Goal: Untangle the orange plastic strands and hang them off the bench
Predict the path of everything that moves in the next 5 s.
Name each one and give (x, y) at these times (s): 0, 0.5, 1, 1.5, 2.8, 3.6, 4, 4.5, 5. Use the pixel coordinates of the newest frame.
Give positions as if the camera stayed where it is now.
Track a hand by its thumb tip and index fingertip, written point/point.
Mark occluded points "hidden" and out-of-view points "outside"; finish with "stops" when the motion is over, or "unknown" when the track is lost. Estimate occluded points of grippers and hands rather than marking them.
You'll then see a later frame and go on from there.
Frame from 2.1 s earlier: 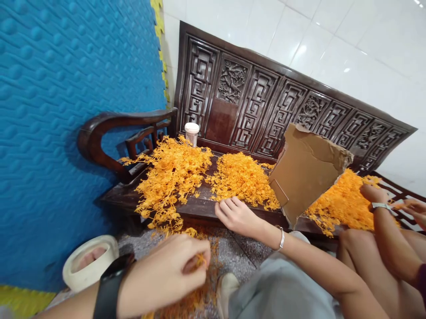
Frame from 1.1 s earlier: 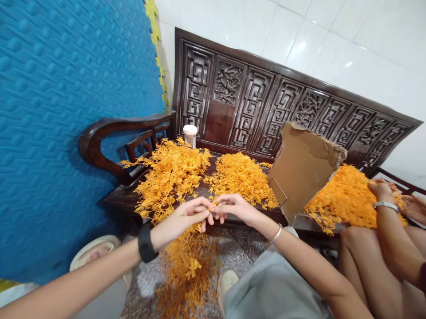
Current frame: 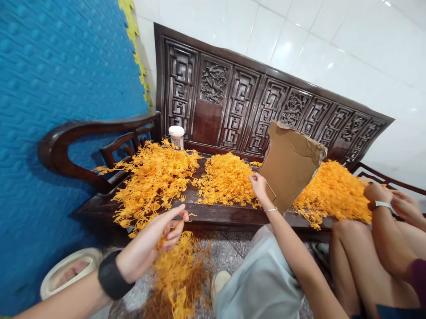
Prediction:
bunch of orange plastic strands: (176, 261) (174, 250) (179, 242) (176, 237) (142, 261) (175, 249) (172, 252) (166, 249) (153, 251)
left hand: (189, 207)/(188, 221) (186, 211)/(191, 212) (189, 200)/(195, 201) (193, 203)/(195, 202) (169, 223)/(171, 219) (189, 205)/(190, 195) (197, 204)/(195, 203) (197, 210)/(194, 209) (192, 200)/(188, 199)
right hand: (248, 177)/(246, 179) (248, 184)/(247, 180) (197, 227)/(199, 212) (192, 218)/(191, 214) (253, 183)/(253, 182) (194, 222)/(192, 212) (190, 220)/(189, 219) (207, 207)/(208, 209) (193, 221)/(195, 216)

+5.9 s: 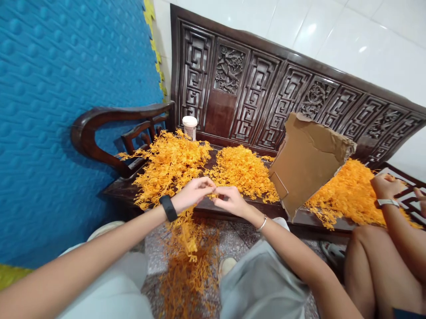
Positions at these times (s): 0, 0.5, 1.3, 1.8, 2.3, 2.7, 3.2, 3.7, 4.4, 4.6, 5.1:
bunch of orange plastic strands: (188, 229) (186, 227) (195, 235) (193, 237) (193, 239) (179, 255) (178, 242) (192, 223) (186, 230) stops
left hand: (216, 189)/(215, 190) (217, 201)/(217, 203) (216, 201)/(219, 199) (217, 202)/(220, 198) (218, 206)/(221, 202) (208, 217)/(209, 215) (211, 206)/(210, 200) (217, 193)/(217, 197) (217, 201)/(217, 205) stops
right hand: (214, 199)/(217, 204) (223, 202)/(227, 209) (223, 198)/(229, 204) (224, 197)/(229, 203) (233, 188)/(237, 195) (265, 169)/(263, 176) (223, 192)/(221, 203) (224, 186)/(220, 194) (221, 202)/(221, 201) (220, 206)/(219, 204) (220, 204)/(220, 206)

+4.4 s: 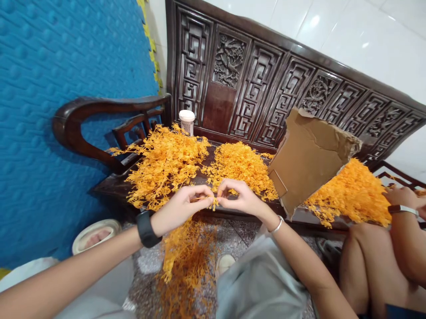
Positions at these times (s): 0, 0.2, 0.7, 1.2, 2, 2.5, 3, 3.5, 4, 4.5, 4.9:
bunch of orange plastic strands: (181, 232) (182, 233) (182, 235) (176, 235) (179, 234) (169, 229) (169, 231) (169, 234) (169, 236) (166, 237) (183, 229)
left hand: (215, 200)/(215, 205) (216, 203)/(214, 207) (217, 203)/(214, 204) (214, 209)/(210, 213) (211, 199)/(204, 203) (199, 188)/(194, 195) unknown
right hand: (219, 202)/(218, 200) (218, 205)/(217, 204) (218, 203)/(217, 206) (215, 210)/(213, 213) (214, 199)/(222, 206) (236, 178)/(236, 183) (206, 205)/(201, 194) (215, 196)/(213, 193) (253, 165)/(254, 164) (256, 160)/(257, 153) (229, 176)/(225, 175)

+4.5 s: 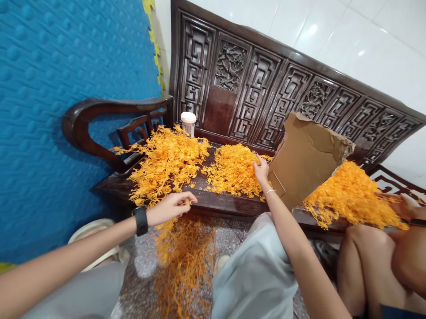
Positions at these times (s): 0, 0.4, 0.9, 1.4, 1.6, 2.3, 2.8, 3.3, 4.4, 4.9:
bunch of orange plastic strands: (168, 232) (185, 224) (191, 217) (181, 224) (187, 226) (174, 223) (178, 224) (164, 228) (164, 226) (180, 224)
left hand: (196, 206)/(197, 204) (193, 197)/(199, 177) (207, 186)/(209, 164) (208, 197)/(209, 171) (208, 198)/(208, 182) (205, 191)/(203, 174) (204, 200)/(208, 182) (185, 200)/(185, 178) (193, 187)/(192, 204) (191, 181)/(193, 193)
right hand: (256, 162)/(257, 155) (229, 176)/(225, 175) (202, 205)/(196, 190) (203, 198)/(205, 194) (203, 196)/(204, 195) (207, 196)/(208, 197) (211, 200)/(218, 204) (260, 169)/(259, 172) (249, 168)/(250, 170) (246, 167)/(246, 167)

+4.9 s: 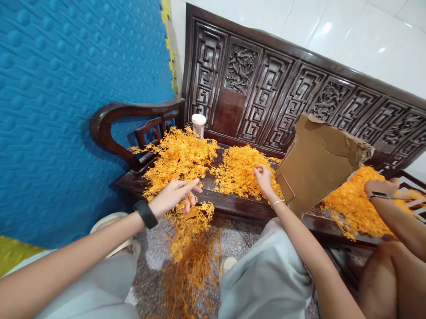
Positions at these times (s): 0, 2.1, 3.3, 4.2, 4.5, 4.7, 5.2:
bunch of orange plastic strands: (190, 222) (202, 222) (190, 228) (195, 225) (194, 224) (196, 223) (198, 216)
left hand: (201, 181)/(202, 193) (207, 195)/(198, 201) (199, 195)/(194, 205) (205, 196)/(200, 202) (205, 193)/(200, 201) (205, 192)/(200, 199) (207, 199)/(205, 195)

